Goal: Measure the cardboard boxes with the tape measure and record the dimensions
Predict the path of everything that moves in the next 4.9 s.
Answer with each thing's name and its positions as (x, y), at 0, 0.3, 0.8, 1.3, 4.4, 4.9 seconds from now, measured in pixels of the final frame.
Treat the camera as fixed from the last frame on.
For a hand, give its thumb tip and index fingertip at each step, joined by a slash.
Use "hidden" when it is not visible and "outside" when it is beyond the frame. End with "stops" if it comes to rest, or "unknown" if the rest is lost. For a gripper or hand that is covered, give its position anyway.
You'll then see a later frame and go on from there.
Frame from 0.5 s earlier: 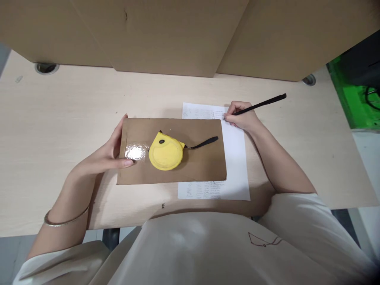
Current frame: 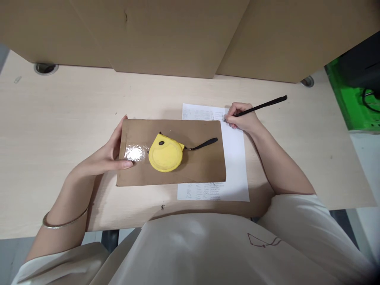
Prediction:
small brown cardboard box: (172, 152) (171, 152) (172, 152) (172, 151) (167, 162) (172, 156)
yellow tape measure: (166, 154) (166, 154) (166, 154) (166, 154) (136, 77) (198, 77)
black pen: (257, 108) (256, 108) (258, 108) (258, 106) (215, 145) (215, 145)
left hand: (133, 164)/(125, 115) (133, 164)/(126, 114) (133, 163)/(125, 115) (133, 166)/(126, 114) (153, 122)/(156, 98) (157, 119)/(143, 65)
right hand: (220, 119)/(232, 118) (222, 119)/(232, 119) (220, 120)/(233, 119) (220, 120)/(233, 119) (85, 61)/(127, 83) (175, 59)/(189, 83)

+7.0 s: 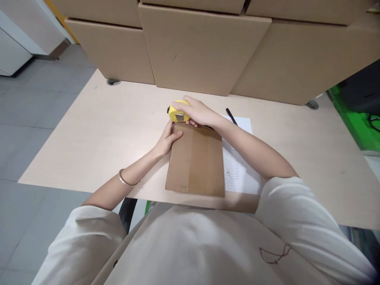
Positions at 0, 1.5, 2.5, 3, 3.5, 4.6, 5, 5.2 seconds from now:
small brown cardboard box: (196, 158) (196, 159) (190, 136) (190, 148) (191, 153) (190, 148) stops
yellow tape measure: (179, 112) (187, 114) (268, 109) (261, 152) hidden (242, 128) stops
right hand: (166, 100)/(183, 107) (172, 110)/(190, 117) (271, 89)/(259, 104) (259, 137)/(248, 145) unknown

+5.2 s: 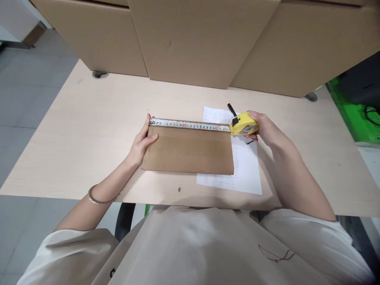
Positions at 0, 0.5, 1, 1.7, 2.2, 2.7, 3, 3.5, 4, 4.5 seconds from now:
yellow tape measure: (243, 124) (190, 120) (185, 135) (190, 138) stops
black pen: (232, 110) (232, 110) (232, 110) (238, 116) (262, 107) (262, 114) stops
left hand: (160, 133)/(149, 111) (159, 134)/(149, 111) (162, 140)/(160, 115) (159, 138)/(155, 116) (158, 138)/(153, 116) (158, 138)/(153, 116) (158, 138)/(153, 116) (160, 138)/(154, 116) (159, 138)/(153, 116) (158, 138)/(151, 118)
right hand: (239, 111)/(242, 125) (180, 120)/(191, 115) (178, 146)/(174, 125) (234, 124)/(246, 127) (234, 113)/(243, 118) (227, 121)/(241, 122) (228, 123)/(240, 123) (228, 122)/(241, 123) (228, 123)/(241, 123) (231, 123)/(242, 122)

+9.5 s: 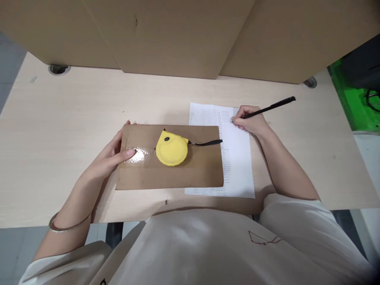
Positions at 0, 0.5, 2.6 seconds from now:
small brown cardboard box: (170, 157) (172, 156) (157, 132)
yellow tape measure: (172, 149) (172, 149) (277, 75)
black pen: (264, 109) (262, 98) (234, 135)
left hand: (138, 149)/(133, 123) (137, 149)/(135, 122) (94, 150)/(116, 117)
right hand: (223, 120)/(240, 121) (226, 111)/(246, 117) (290, 49)/(243, 79)

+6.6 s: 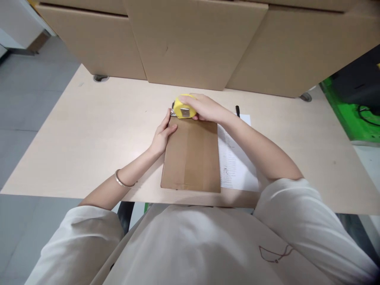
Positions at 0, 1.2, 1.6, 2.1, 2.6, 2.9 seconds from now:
small brown cardboard box: (192, 154) (193, 153) (193, 155) (192, 146) (191, 139) (190, 144)
yellow tape measure: (185, 107) (201, 107) (171, 108) (207, 99) (257, 137) (248, 152)
left hand: (178, 125)/(174, 106) (178, 125)/(174, 107) (179, 123)/(180, 111) (165, 181)/(153, 140) (142, 119)/(156, 109) (159, 137)/(157, 115)
right hand: (171, 94)/(185, 108) (192, 97)/(203, 106) (158, 104)/(176, 109) (203, 88)/(209, 101) (253, 128)/(242, 136) (244, 145)/(240, 155)

